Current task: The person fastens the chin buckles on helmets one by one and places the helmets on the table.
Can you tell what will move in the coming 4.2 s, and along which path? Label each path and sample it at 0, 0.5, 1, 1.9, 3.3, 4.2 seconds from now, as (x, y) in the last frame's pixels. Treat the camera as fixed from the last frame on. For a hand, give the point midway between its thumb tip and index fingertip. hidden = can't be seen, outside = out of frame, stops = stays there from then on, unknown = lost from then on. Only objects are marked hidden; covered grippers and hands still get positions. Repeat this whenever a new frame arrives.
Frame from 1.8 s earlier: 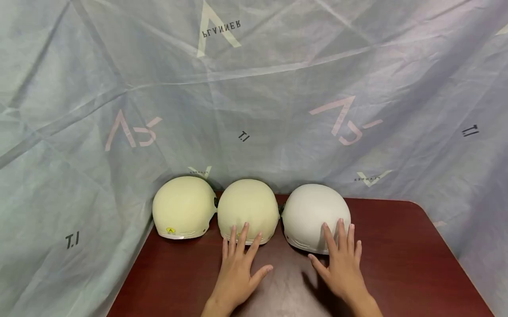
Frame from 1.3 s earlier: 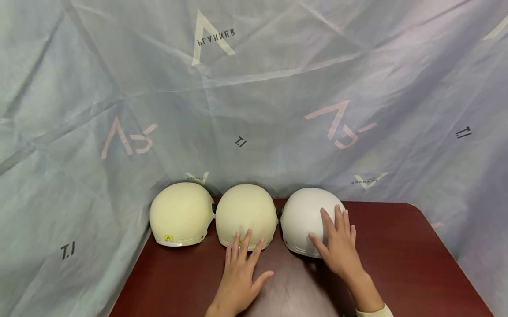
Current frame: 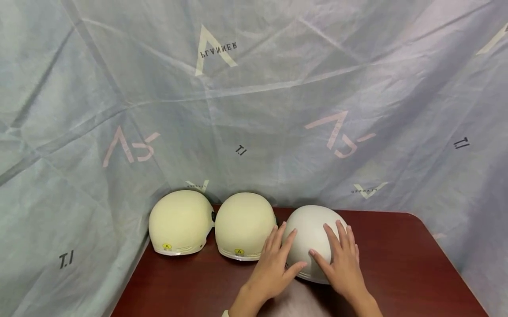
white helmet with black chin strap: (316, 243) (317, 253) (313, 261) (311, 268) (306, 279) (305, 280)
left hand: (303, 245) (308, 245) (310, 239) (310, 244) (305, 258) (298, 259)
right hand: (321, 238) (320, 250) (317, 258) (319, 261) (324, 262) (324, 265)

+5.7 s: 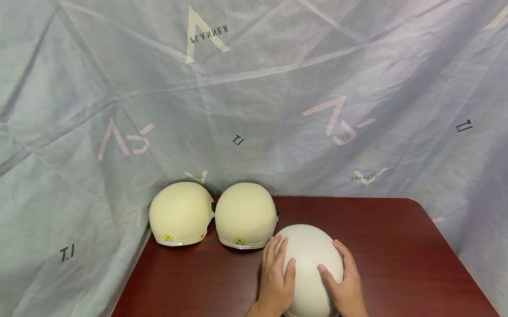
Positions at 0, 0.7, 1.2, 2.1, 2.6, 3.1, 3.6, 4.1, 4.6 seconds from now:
left hand: (293, 248) (293, 248) (288, 249) (293, 249) (289, 246) (295, 251) (311, 262) (315, 267) (311, 266)
right hand: (329, 253) (329, 253) (329, 254) (310, 260) (310, 259) (317, 263) (326, 269) (326, 275) (329, 280)

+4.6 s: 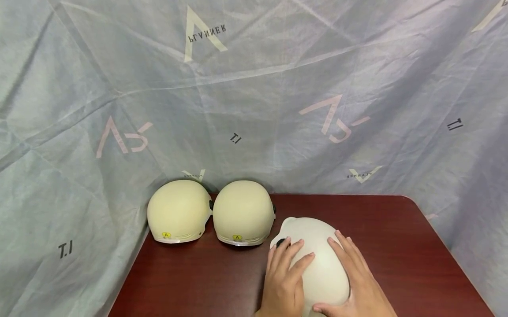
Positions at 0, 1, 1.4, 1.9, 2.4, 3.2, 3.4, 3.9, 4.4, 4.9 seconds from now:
white helmet with black chin strap: (310, 266) (318, 264) (317, 263) (309, 260) (308, 260) (304, 257) (298, 253) (295, 250) (303, 252) (304, 259)
left hand: (307, 260) (304, 253) (309, 256) (323, 264) (324, 264) (317, 264) (317, 266) (320, 274) (316, 271) (296, 261)
right hand: (324, 274) (332, 275) (323, 280) (318, 278) (321, 277) (326, 278) (329, 276) (325, 274) (318, 292) (325, 301)

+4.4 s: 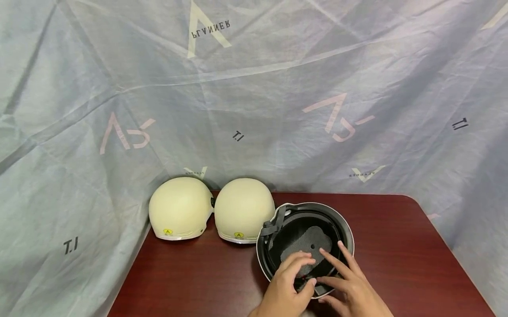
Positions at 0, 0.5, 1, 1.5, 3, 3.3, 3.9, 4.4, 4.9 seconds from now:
white helmet with black chin strap: (306, 251) (306, 258) (307, 258) (307, 257) (304, 266) stops
left hand: (319, 270) (298, 260) (281, 244) (285, 252) (286, 278) (286, 280) (288, 281) (288, 281) (285, 277)
right hand: (320, 291) (327, 299) (335, 303) (344, 288) (330, 275) (323, 276) (324, 285) (328, 287) (317, 281)

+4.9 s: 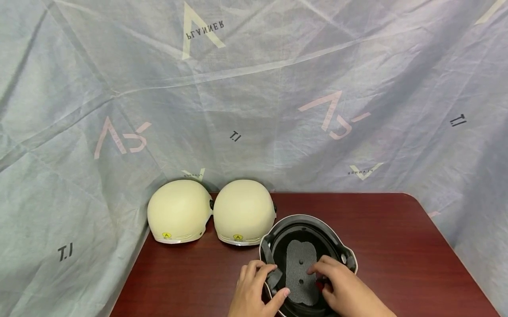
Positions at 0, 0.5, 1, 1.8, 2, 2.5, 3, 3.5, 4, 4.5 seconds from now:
left hand: (286, 277) (273, 279) (262, 277) (256, 264) (254, 264) (240, 269) (228, 274) (238, 280) (238, 259) (225, 240)
right hand: (318, 281) (319, 277) (321, 276) (322, 276) (323, 276) (322, 274) (325, 266) (320, 269) stops

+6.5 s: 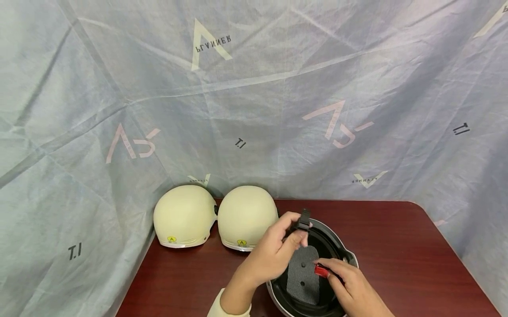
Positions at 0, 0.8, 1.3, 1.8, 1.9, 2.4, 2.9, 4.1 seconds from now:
left hand: (310, 231) (320, 253) (306, 241) (307, 252) (307, 254) (305, 259) (309, 264) (315, 269)

